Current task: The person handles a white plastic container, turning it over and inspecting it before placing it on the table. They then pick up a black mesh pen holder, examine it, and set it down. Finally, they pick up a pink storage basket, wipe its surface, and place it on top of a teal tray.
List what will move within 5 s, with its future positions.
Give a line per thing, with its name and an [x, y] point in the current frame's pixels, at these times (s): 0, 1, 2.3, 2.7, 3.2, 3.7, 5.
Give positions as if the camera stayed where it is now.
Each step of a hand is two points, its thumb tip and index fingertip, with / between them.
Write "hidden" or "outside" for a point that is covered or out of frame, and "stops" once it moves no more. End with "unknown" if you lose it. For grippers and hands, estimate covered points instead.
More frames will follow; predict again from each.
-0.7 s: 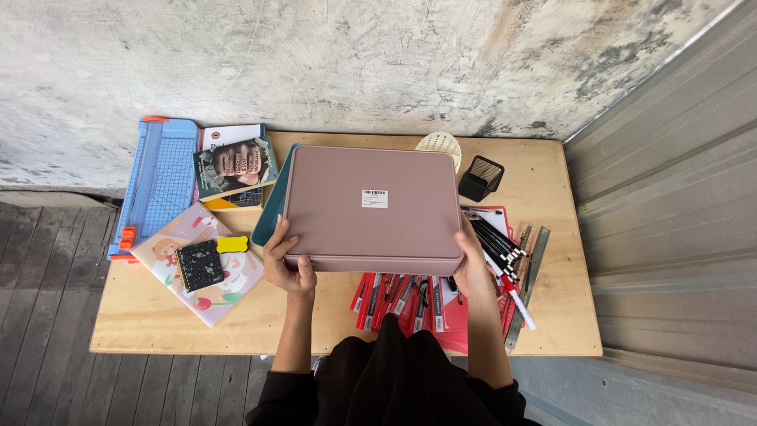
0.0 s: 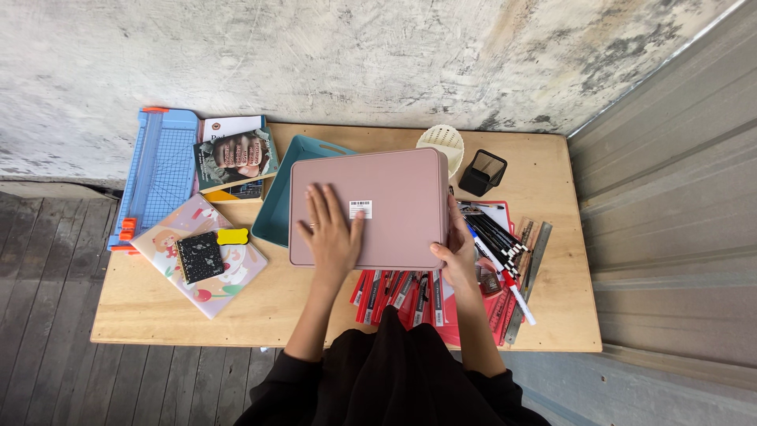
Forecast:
pink storage basket: [369, 209] [375, 209] [382, 207] [385, 209] [375, 207] [379, 217] [356, 225]
left hand: [362, 211]/[325, 185] [358, 189]/[322, 167] [326, 194]/[285, 178] [315, 176]/[282, 147] [462, 253]/[434, 193] [365, 204]/[330, 169] [342, 215]/[290, 192]
right hand: [431, 247]/[450, 200] [435, 248]/[456, 202] [438, 237]/[471, 207] [433, 245]/[466, 207] [425, 239]/[462, 208] [434, 251]/[461, 210] [409, 250]/[435, 205]

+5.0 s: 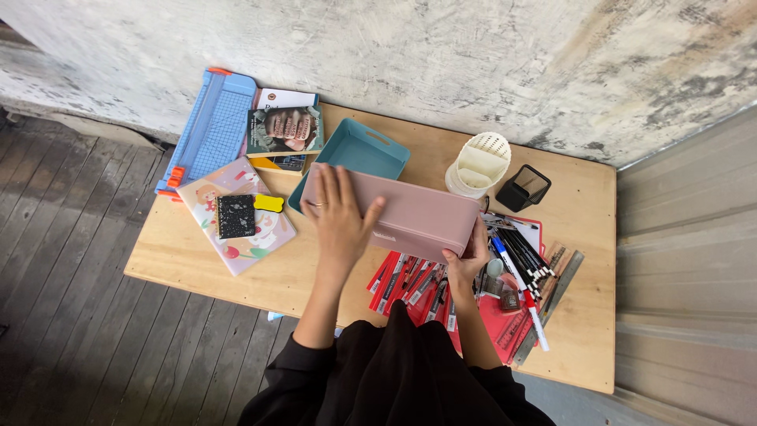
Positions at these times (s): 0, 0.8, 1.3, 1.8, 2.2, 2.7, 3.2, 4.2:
pink storage basket: [394, 214] [412, 212] [398, 214] [418, 212] [423, 214] [439, 225] [411, 208] [416, 202]
left hand: [384, 201]/[339, 169] [411, 216]/[385, 173] [483, 253]/[450, 197] [367, 196]/[326, 160] [358, 210]/[350, 191] [378, 229]/[372, 210] [354, 225]/[351, 208] [357, 222]/[356, 209]
right hand: [442, 249]/[476, 209] [464, 256]/[496, 216] [447, 248]/[485, 220] [489, 242]/[491, 221] [503, 220]/[493, 213] [364, 233]/[376, 193] [450, 196]/[473, 167] [457, 199]/[491, 167]

